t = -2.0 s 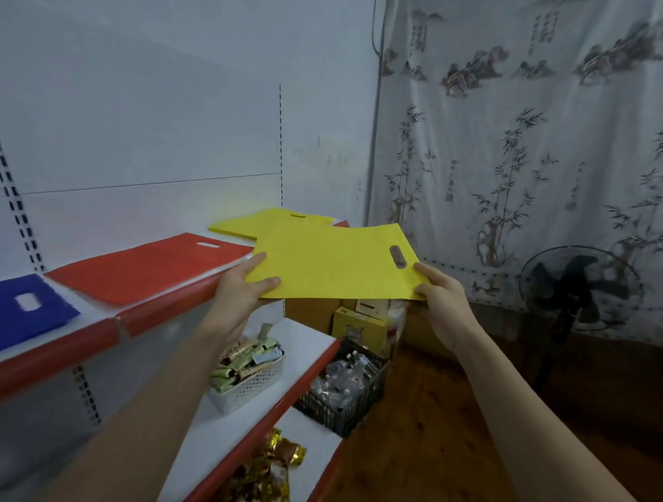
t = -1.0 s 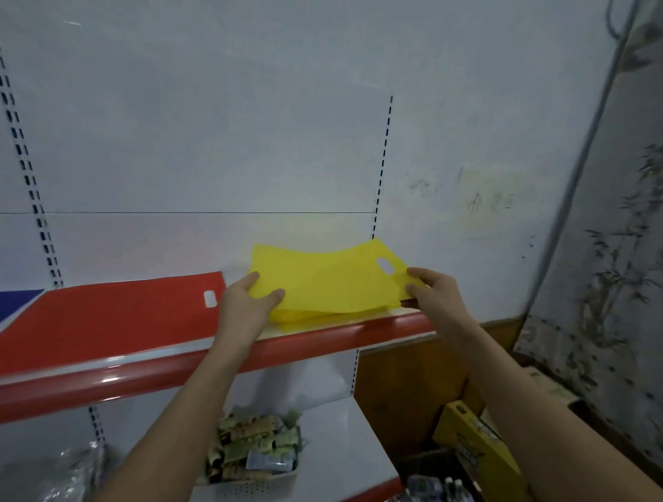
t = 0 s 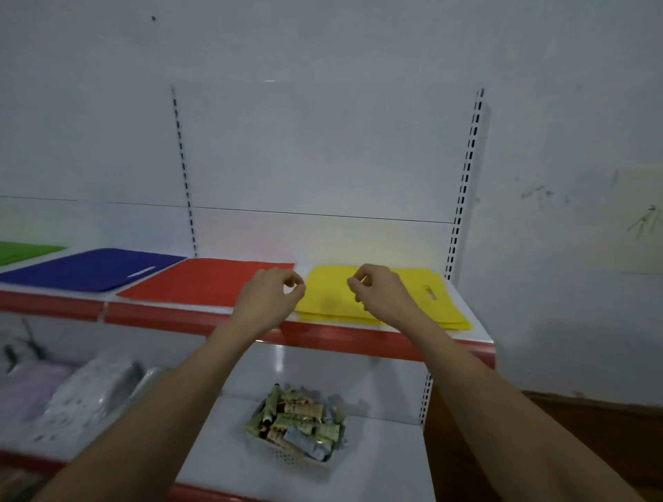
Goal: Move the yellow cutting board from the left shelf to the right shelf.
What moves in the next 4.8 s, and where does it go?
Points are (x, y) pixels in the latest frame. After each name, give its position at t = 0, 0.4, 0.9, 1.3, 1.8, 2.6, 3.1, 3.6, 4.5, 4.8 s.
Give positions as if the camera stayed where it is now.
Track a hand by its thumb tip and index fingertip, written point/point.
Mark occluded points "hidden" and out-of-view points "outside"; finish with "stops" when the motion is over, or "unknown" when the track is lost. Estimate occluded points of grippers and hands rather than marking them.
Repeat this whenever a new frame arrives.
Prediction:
left hand: (304, 284)/(304, 286) (144, 326)/(139, 331) outside outside outside outside outside outside outside outside
right hand: (349, 280)/(352, 288) (167, 322)/(184, 336) outside outside outside outside outside outside outside outside

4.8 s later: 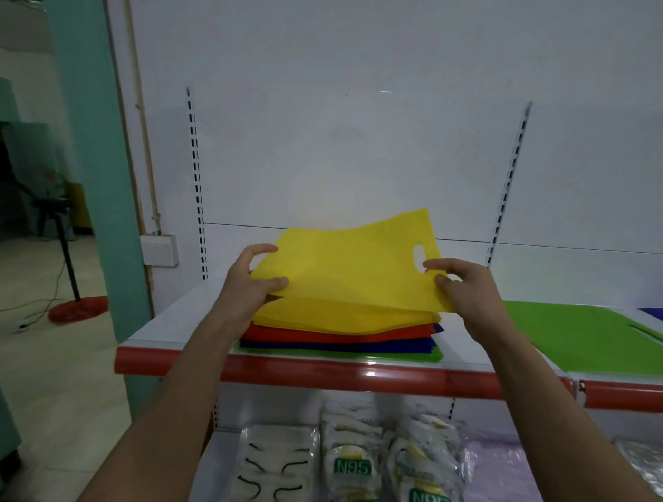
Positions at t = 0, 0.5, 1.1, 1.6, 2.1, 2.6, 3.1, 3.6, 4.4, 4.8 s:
yellow flat bag with handle slot: (352, 266) (463, 291) outside outside outside outside outside outside outside outside
left hand: (288, 278)/(282, 252) (389, 320)/(388, 279) outside outside outside outside outside outside outside outside
right hand: (440, 276)/(423, 267) (577, 340)/(577, 296) outside unknown

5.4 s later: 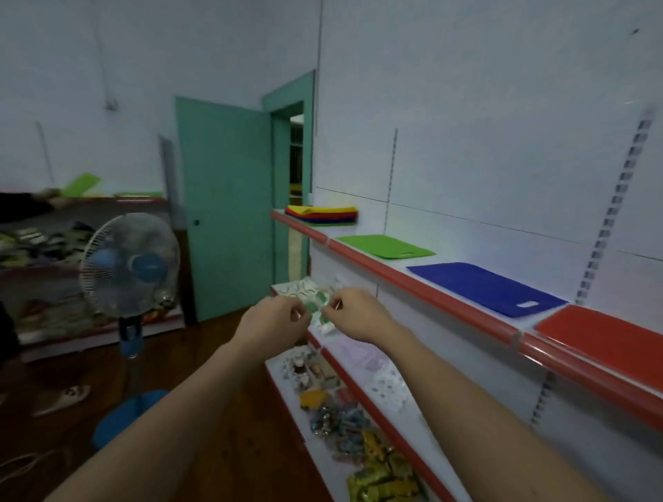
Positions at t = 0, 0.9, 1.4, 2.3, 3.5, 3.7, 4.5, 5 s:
left hand: (311, 311)/(306, 320) (229, 242)/(225, 245) (237, 216)/(236, 218) (282, 199)/(283, 198) (302, 208)/(303, 207) (297, 197)/(297, 198) (302, 196)/(311, 192) (311, 213)/(325, 206)
right hand: (326, 309)/(338, 323) (245, 238)/(250, 245) (243, 218)/(245, 222) (311, 198)/(310, 198) (321, 209)/(324, 204) (316, 200)/(316, 197) (304, 204)/(313, 198) (298, 224)/(311, 216)

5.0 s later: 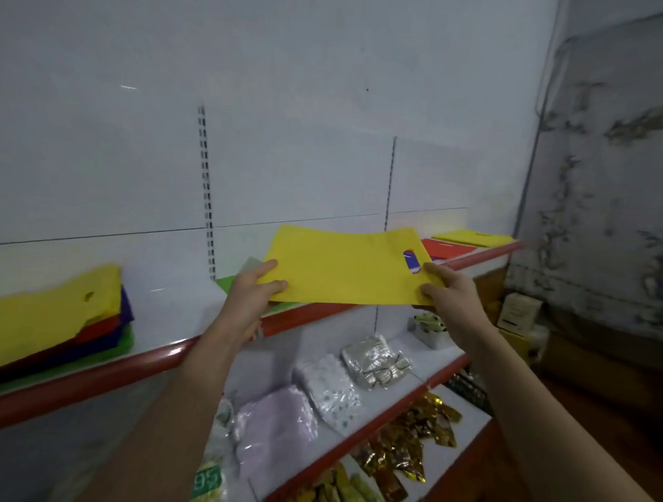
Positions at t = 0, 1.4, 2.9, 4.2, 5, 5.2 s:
yellow flat bag with handle slot: (347, 266) (563, 262) (476, 238) hidden hidden hidden
left hand: (286, 285)/(277, 261) (525, 267)/(516, 254) (483, 243)/(465, 235) (524, 282)/(522, 287) (480, 346)/(475, 353) (434, 356)/(430, 365)
right hand: (424, 286)/(424, 263) (622, 277)/(623, 270) (502, 236)/(494, 232) (522, 277)/(514, 284) (468, 348)/(461, 357) (417, 355)/(411, 364)

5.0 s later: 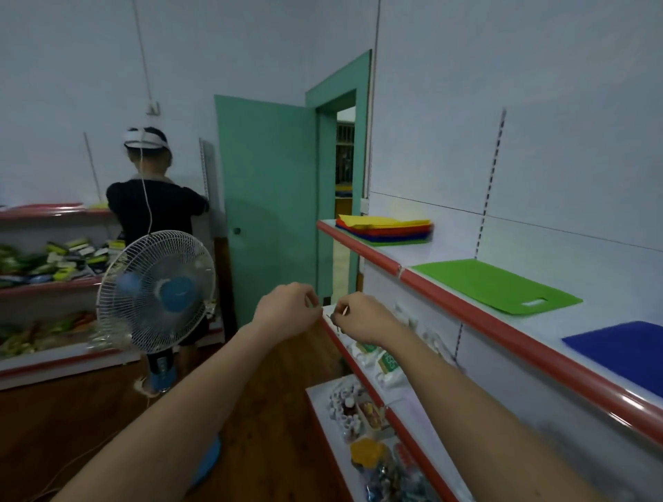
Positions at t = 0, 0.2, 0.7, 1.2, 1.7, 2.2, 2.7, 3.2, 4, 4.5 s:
yellow flat bag with handle slot: (383, 221) (383, 221) (383, 221) (383, 221) (383, 221) (379, 225) (379, 222) (375, 207) (376, 236) (369, 300)
left hand: (322, 305)/(318, 305) (318, 283)/(314, 283) (304, 244)/(302, 243) (313, 220)/(314, 220) (342, 212)/(344, 209) (355, 217)/(355, 218) (355, 217)/(355, 215) (353, 202)/(358, 192) (363, 232)/(379, 222) (363, 285)/(390, 271)
right hand: (334, 316)/(335, 322) (330, 288)/(333, 295) (311, 246)/(314, 251) (335, 215)/(334, 216) (370, 222)/(382, 225) (383, 225)/(395, 221) (389, 223)/(393, 219) (382, 212)/(392, 206) (348, 254)/(365, 246) (295, 341)/(321, 336)

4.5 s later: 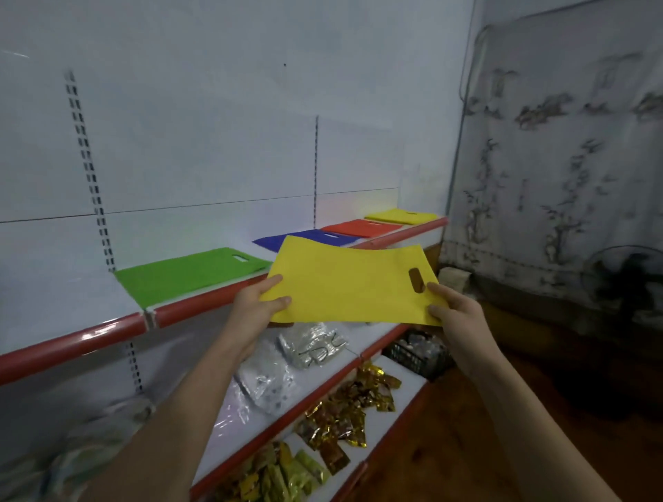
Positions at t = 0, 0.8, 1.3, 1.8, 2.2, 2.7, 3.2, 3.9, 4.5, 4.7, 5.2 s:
yellow flat bag with handle slot: (350, 282) (449, 253) (462, 238) (467, 221) (443, 211) (422, 208) (418, 212) (437, 207) hidden hidden hidden
left hand: (291, 302)/(281, 275) (410, 257)/(402, 243) (431, 242)/(424, 231) (445, 226)/(435, 217) (424, 218)/(416, 212) (408, 217)/(398, 211) (408, 220)/(396, 218) (423, 216)/(419, 220) (440, 252)/(439, 262) (444, 274)/(447, 282) (372, 328)/(365, 343)
right hand: (434, 304)/(428, 284) (507, 268)/(506, 256) (512, 247)/(512, 240) (506, 227)/(503, 222) (475, 212)/(471, 209) (442, 208)/(434, 204) (430, 214)/(425, 212) (422, 214)/(424, 218) (439, 249)/(437, 252) (442, 269)/(442, 268) (365, 317)/(365, 319)

